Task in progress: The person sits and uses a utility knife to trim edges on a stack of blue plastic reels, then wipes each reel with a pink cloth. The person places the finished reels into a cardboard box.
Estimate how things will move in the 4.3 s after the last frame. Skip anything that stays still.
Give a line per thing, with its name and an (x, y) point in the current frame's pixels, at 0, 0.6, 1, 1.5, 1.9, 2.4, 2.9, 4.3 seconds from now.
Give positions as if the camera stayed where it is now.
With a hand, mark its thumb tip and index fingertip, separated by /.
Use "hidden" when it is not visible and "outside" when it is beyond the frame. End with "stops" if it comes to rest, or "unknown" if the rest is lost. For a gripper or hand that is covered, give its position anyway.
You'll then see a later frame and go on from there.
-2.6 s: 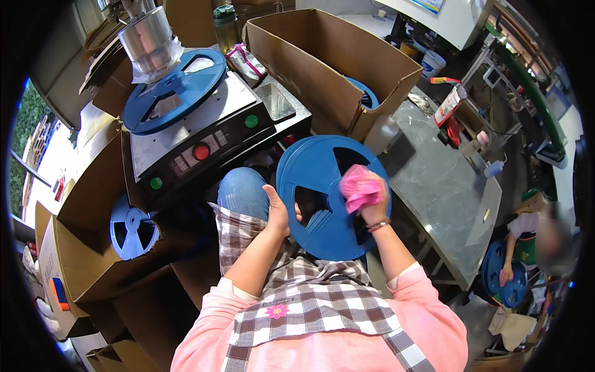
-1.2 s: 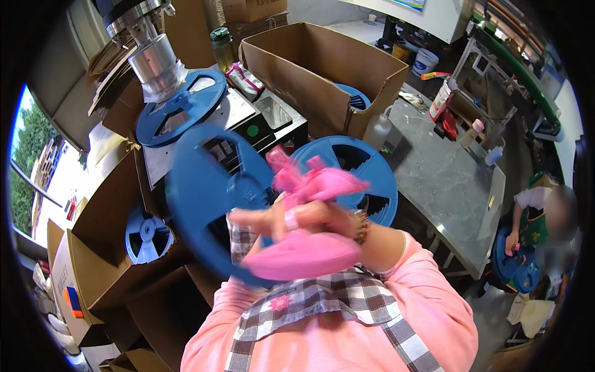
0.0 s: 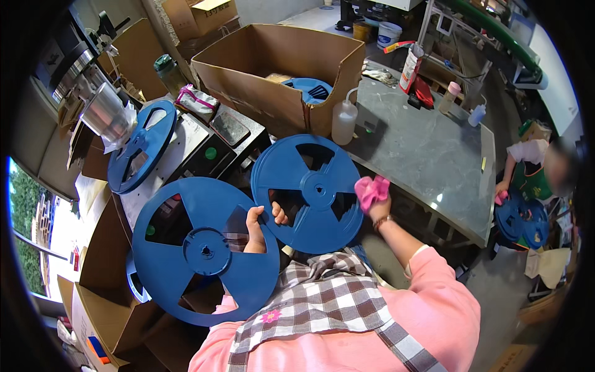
pink cloth: (371, 191) (353, 150) (289, 195) (289, 152) (373, 192) (366, 194) (301, 244) (331, 189)
blue plastic reel disc: (316, 193) (312, 192) (301, 197) (298, 200) (304, 196) (243, 201) (206, 265) (206, 262)
blue plastic reel disc: hidden hidden hidden hidden hidden (286, 225) (304, 203) (294, 200)
right hand: (355, 195)/(359, 189) (345, 147)/(349, 145) (287, 194)/(289, 178) (288, 159)/(292, 146) (375, 174)/(374, 183) (348, 155)/(316, 161) (300, 235)/(297, 221) (327, 189)/(323, 184)

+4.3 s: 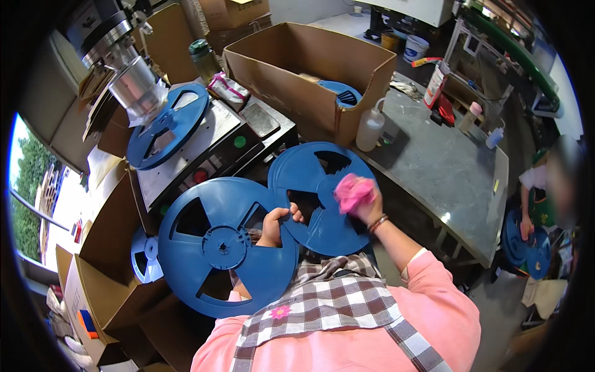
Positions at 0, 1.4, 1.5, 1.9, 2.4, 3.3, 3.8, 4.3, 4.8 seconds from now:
pink cloth: (354, 193) (389, 190) (387, 203) (407, 168) (359, 188) (309, 254) (337, 186) (357, 154) (360, 185)
blue plastic reel disc: (328, 195) (325, 198) (323, 199) (293, 173) (223, 250) (234, 243) (229, 243) (223, 243) (218, 246)
left hand: (284, 210)/(291, 212) (281, 206)/(290, 211) (282, 204)/(292, 211) (285, 205)/(290, 209) (283, 210)/(290, 210) (278, 210)/(283, 212) (278, 210)/(285, 196) (285, 212)/(292, 193) (283, 214)/(290, 214)
right hand: (350, 191)/(346, 186) (388, 175)/(385, 178) (388, 188)/(384, 194) (413, 157)/(382, 135) (360, 179)/(351, 179) (310, 242)/(309, 231) (329, 197)/(336, 183) (351, 154)/(353, 147) (344, 189)/(350, 174)

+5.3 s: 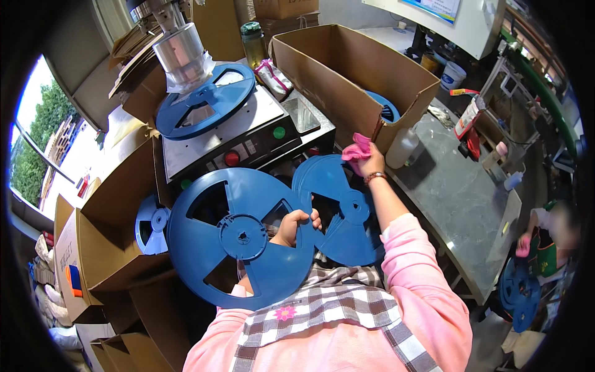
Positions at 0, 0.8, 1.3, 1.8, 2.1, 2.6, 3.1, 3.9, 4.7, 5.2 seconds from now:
pink cloth: (357, 151) (439, 200) (348, 276) (390, 224) (351, 220) (328, 258) (361, 208) (315, 197) (401, 166) (422, 205)
blue plastic reel disc: (348, 207) (369, 191) (243, 229) (248, 236) (241, 237) (239, 237) (240, 236) (243, 241) (246, 239) (249, 235)
blue plastic reel disc: hidden hidden (342, 211) (371, 218) (378, 206) (389, 205) (381, 204) (353, 203) (350, 207) (356, 198)
left hand: (308, 214)/(317, 205) (310, 208)/(320, 211) (311, 206)/(318, 209) (308, 216)/(317, 208) (301, 212)/(312, 201) (299, 212)/(310, 201) (300, 211)/(311, 199) (305, 215)/(311, 220) (307, 214)/(315, 218) (311, 210)/(322, 212)
right hand: (361, 152)/(366, 144) (448, 186)/(435, 181) (356, 267)/(335, 273) (381, 216)/(378, 213) (349, 221)/(353, 206) (330, 248)/(331, 236) (357, 212)/(358, 206) (311, 198)/(314, 178) (395, 161)/(398, 159) (436, 193)/(430, 198)

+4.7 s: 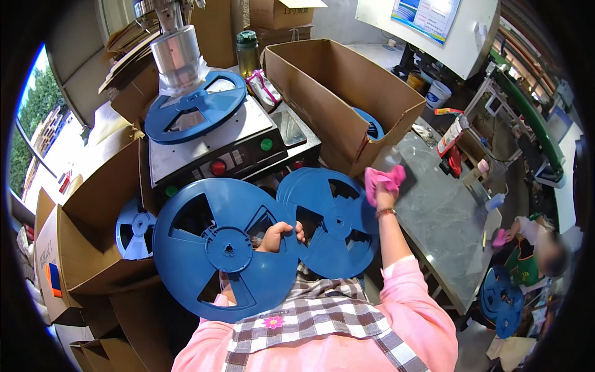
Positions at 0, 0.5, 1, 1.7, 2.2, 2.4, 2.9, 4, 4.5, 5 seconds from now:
pink cloth: (382, 182) (403, 220) (417, 241) (270, 280) (350, 238) (315, 263) (352, 193) (361, 219) (302, 187) (331, 186)
blue plastic reel disc: (336, 221) (339, 212) (315, 210) (125, 288) (254, 249) (268, 244) (267, 240) (234, 238) (214, 249) (231, 249)
blue plastic reel disc: hidden hidden hidden (327, 210) (333, 220) (336, 221) (330, 221) (329, 213) stops
left hand: (289, 227)/(297, 230) (293, 223)/(304, 225) (288, 211)/(296, 220) (303, 225)/(312, 225) (298, 225)/(305, 224) (290, 222)/(299, 222) (291, 221)/(294, 209) (295, 220)/(298, 224) (302, 223)/(300, 230) (309, 215)/(310, 224)
right hand: (377, 178)/(380, 176) (416, 209)/(411, 213) (427, 212)/(405, 232) (257, 279)/(245, 288) (342, 232)/(341, 227) (314, 257)/(316, 247) (346, 200)/(351, 194) (356, 219)/(360, 212) (303, 191)/(304, 176) (332, 185)/(325, 176)

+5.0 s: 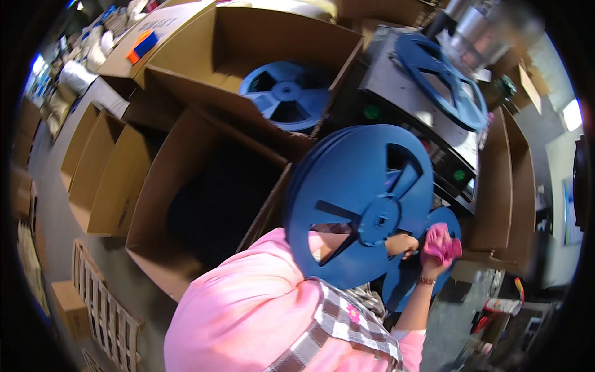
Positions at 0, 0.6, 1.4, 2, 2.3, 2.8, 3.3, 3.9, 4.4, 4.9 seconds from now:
pink cloth: (442, 244) (432, 304) (455, 340) (453, 302) (412, 270) (398, 262) (436, 270) (443, 264) (422, 273) (447, 232)
blue plastic reel disc: (374, 216) (352, 203) (347, 197) hidden hidden hidden hidden hidden hidden hidden
blue plastic reel disc: (423, 260) (418, 262) (450, 270) (362, 201) (359, 199) (361, 198) (362, 199) (360, 207) (357, 204) (355, 200)
left hand: (414, 245)/(407, 251) (405, 237)/(402, 242) (401, 236)/(403, 240) (414, 231)/(404, 240) (404, 232)/(397, 238) (403, 231)/(395, 236) (405, 230)/(398, 237) (407, 240)/(402, 244) (403, 238)/(397, 242) (398, 235)/(394, 237)
right hand: (444, 245)/(446, 233) (438, 298)/(440, 298) (469, 345)/(474, 326) (457, 301)/(454, 296) (409, 267)/(420, 263) (403, 261)/(413, 257) (433, 266)/(437, 268) (443, 260)/(446, 261) (415, 269)/(429, 264) (446, 231)/(455, 231)

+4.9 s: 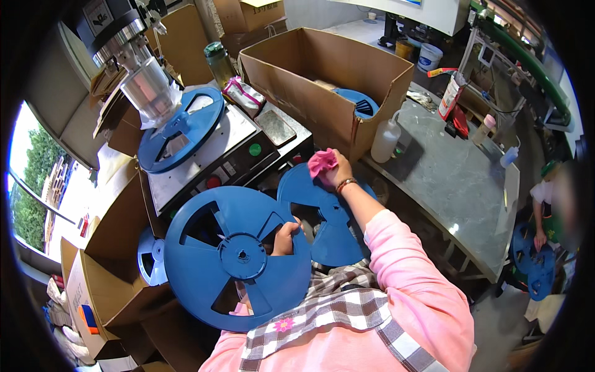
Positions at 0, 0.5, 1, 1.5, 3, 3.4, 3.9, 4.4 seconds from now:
pink cloth: (323, 164) (387, 217) (421, 193) (422, 191) (319, 245) (385, 189) (366, 210) (290, 167)
blue plastic reel disc: (329, 211) (334, 206) (341, 195) (338, 183) (240, 254) (245, 250) (243, 255) (238, 259)
left hand: (295, 224)/(295, 227) (292, 220)/(294, 225) (295, 223)/(303, 219) (295, 223)/(304, 219) (292, 220)/(293, 229) (299, 216)/(301, 225) (297, 222)/(302, 223) (298, 227)/(303, 230)
right hand: (321, 165)/(326, 154) (390, 203)/(392, 212) (428, 178)/(421, 177) (436, 168)/(413, 164) (318, 249)/(317, 228) (381, 189)/(387, 184) (365, 213)/(366, 200) (287, 167)/(293, 156)

